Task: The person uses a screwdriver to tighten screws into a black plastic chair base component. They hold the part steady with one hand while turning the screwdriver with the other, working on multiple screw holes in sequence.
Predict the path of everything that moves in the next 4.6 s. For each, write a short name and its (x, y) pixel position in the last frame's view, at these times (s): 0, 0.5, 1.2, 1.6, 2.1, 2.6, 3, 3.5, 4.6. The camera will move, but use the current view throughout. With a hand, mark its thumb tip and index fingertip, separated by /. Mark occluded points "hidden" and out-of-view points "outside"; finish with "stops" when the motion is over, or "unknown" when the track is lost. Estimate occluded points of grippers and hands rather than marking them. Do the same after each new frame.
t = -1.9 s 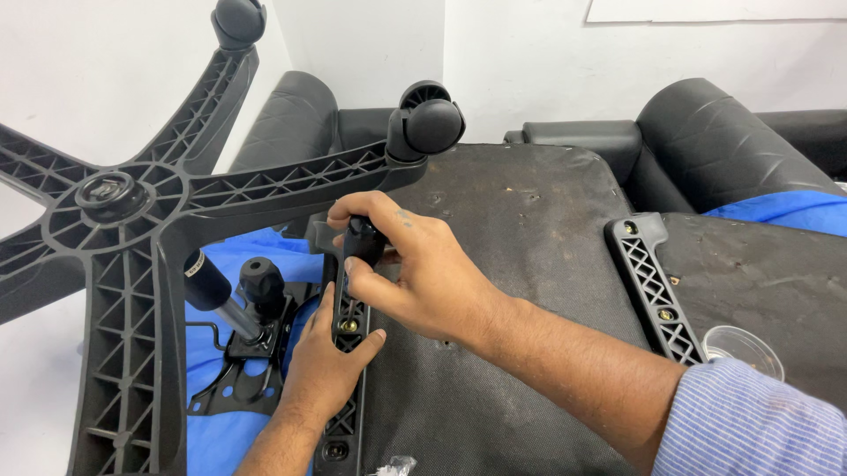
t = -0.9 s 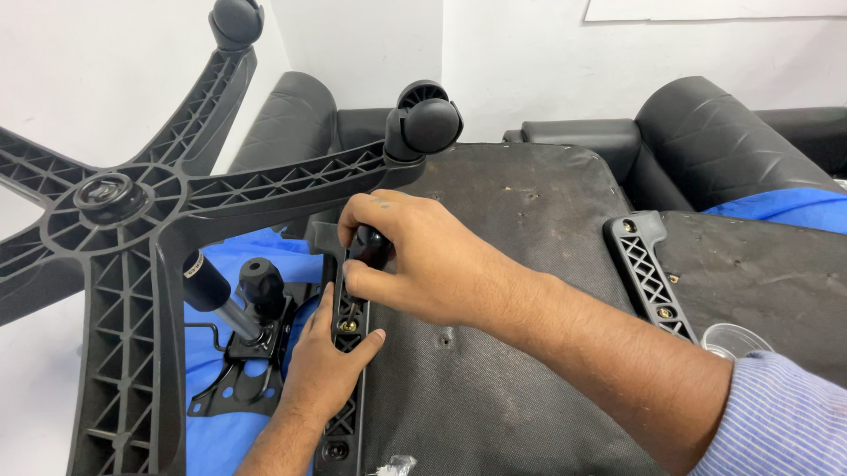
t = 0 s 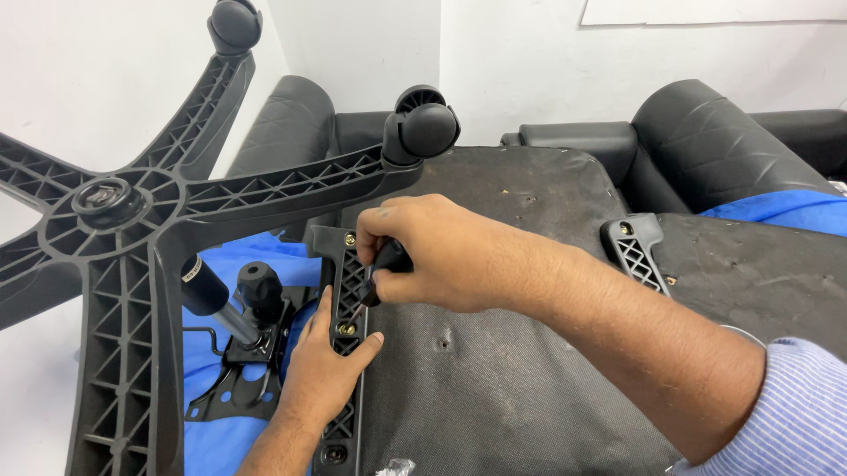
black-handled screwdriver: (381, 272) (385, 269) (386, 277) (371, 255) (347, 269) (352, 270) (366, 254) stops
left hand: (382, 339)/(322, 287) (381, 339)/(320, 288) (383, 341)/(323, 288) (381, 341)/(322, 290) (381, 343)/(333, 303) (382, 340)/(324, 285) stops
right hand: (373, 286)/(377, 265) (378, 274)/(397, 258) (386, 303)/(381, 282) (353, 263)/(367, 242) (337, 284)/(335, 269) (336, 292)/(344, 270) (338, 267)/(339, 214) (336, 261)/(334, 227) (337, 261)/(342, 210)

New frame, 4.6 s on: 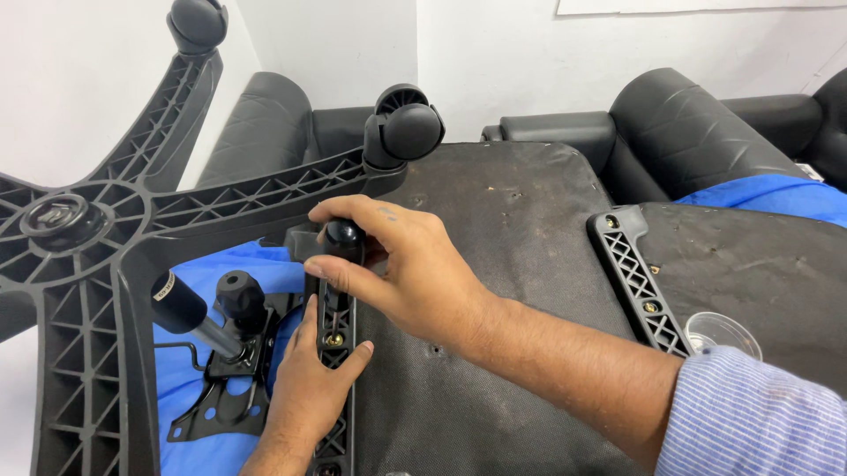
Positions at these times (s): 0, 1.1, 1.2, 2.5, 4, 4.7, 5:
right hand: (316, 271)/(319, 216) (318, 242)/(317, 237) (325, 242)/(319, 247) (335, 218)/(323, 226) (322, 238)/(304, 241) (313, 240)/(326, 235) (332, 226)/(320, 229)

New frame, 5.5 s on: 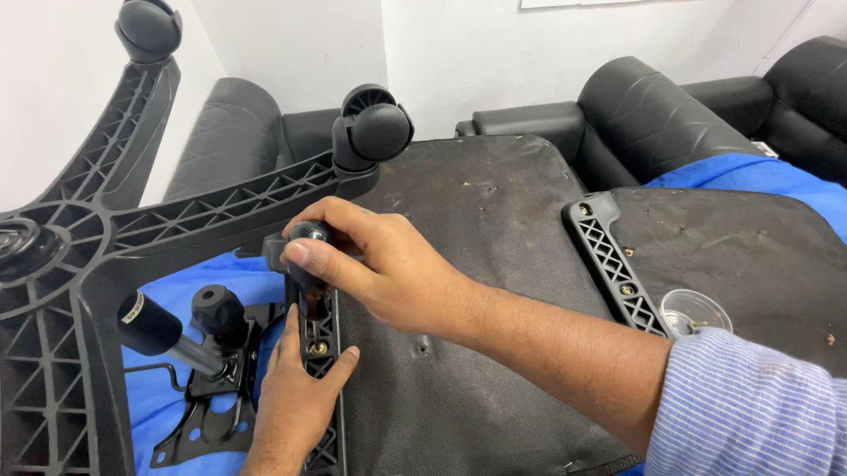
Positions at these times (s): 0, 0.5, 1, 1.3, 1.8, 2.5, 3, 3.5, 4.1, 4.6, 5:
black-handled screwdriver: (311, 267) (324, 258) (328, 254) (324, 256) (308, 268) (323, 257) (311, 268) (311, 259) (310, 272) (293, 266) (305, 256)
brass screw: (318, 348) (318, 350) (314, 355) (314, 357) (318, 356) hidden hidden (312, 356) (308, 360) (316, 341) (317, 329)
left hand: (357, 355)/(286, 313) (356, 354)/(284, 308) (353, 353)/(286, 313) (354, 356)/(285, 313) (360, 355)/(282, 317) (338, 339)/(329, 332) (336, 341)/(330, 336) (364, 362)/(279, 309) (364, 358)/(285, 309) (360, 351)/(293, 294) (352, 345)/(293, 293)
right hand: (302, 251)/(296, 242) (314, 229)/(299, 213) (302, 264)/(300, 206) (309, 261)/(297, 210) (275, 289)/(265, 214) (305, 264)/(298, 230) (279, 259)/(279, 232) (283, 259)/(293, 233) (271, 273)/(285, 236) (264, 280)/(271, 242) (274, 261)/(283, 230)

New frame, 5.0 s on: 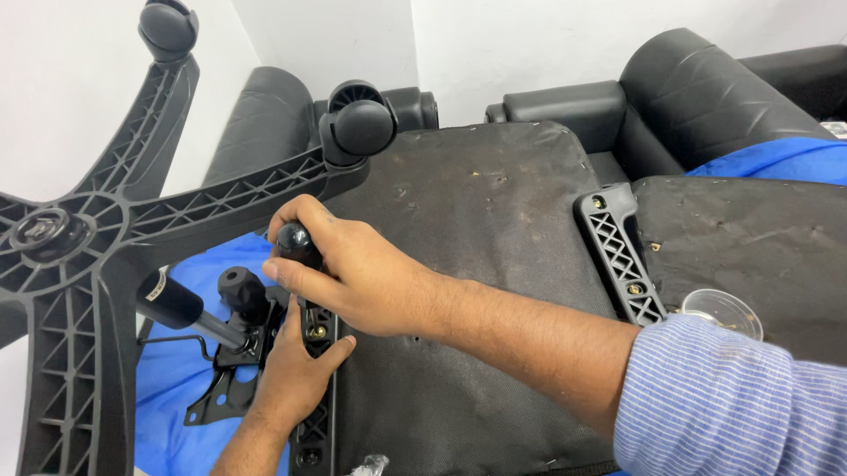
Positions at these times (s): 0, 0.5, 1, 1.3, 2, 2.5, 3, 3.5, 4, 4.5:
black-handled screwdriver: (300, 262) (327, 245) (328, 235) (318, 249) (301, 258) (306, 256) (310, 250) (300, 250) stops
brass screw: (318, 332) (337, 326) (342, 322) (340, 329) hidden hidden hidden hidden hidden hidden
left hand: (353, 343)/(292, 297) (373, 338)/(301, 295) (374, 339)/(297, 296) (368, 337)/(292, 308) (345, 332)/(334, 333) (342, 330)/(333, 323) stops
right hand: (270, 270)/(276, 237) (305, 256)/(301, 227) (294, 246)/(303, 217) (292, 263)/(290, 233) (270, 277)/(267, 254) (273, 255)/(277, 242) (279, 256)/(289, 226) (282, 260)/(268, 218) (275, 261)/(264, 214) (265, 248)/(259, 213)

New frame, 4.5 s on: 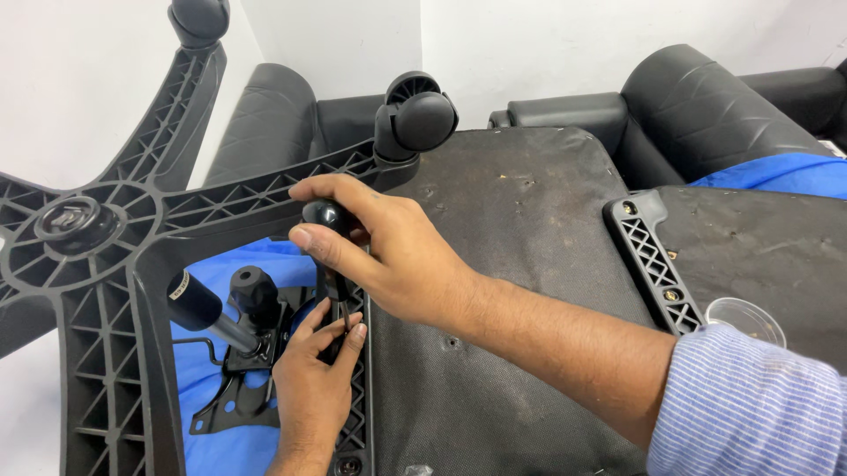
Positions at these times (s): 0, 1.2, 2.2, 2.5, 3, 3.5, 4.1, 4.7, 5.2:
black-handled screwdriver: (331, 245) (360, 238) (365, 238) (365, 239) (358, 234) (359, 244) (358, 246) (372, 251) (360, 259)
right hand: (300, 237)/(299, 200) (338, 243)/(344, 197) (343, 246)/(357, 192) (354, 239)/(346, 176) (351, 238)/(345, 158) (352, 247)/(343, 184) (344, 247)/(331, 201) (348, 245)/(361, 245) (335, 263)/(352, 237)

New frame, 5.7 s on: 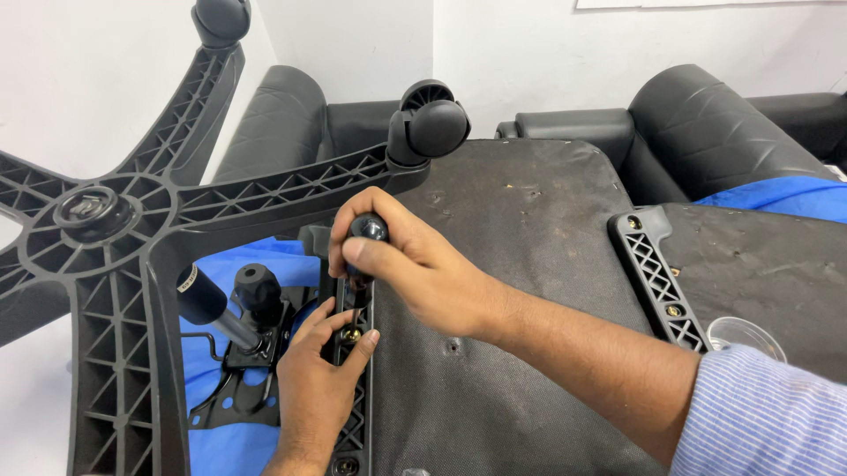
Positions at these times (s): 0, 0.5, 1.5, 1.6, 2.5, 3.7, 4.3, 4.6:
black-handled screwdriver: (364, 257) (362, 271) (374, 289) (373, 289) (366, 258) (373, 258) (375, 262) (369, 254)
right hand: (352, 242)/(338, 241) (332, 251)/(352, 244) (360, 278)/(370, 303) (340, 287)/(359, 310) (358, 233)/(352, 225) (377, 208)/(354, 234) (368, 219)/(373, 230) (376, 215)/(357, 218)

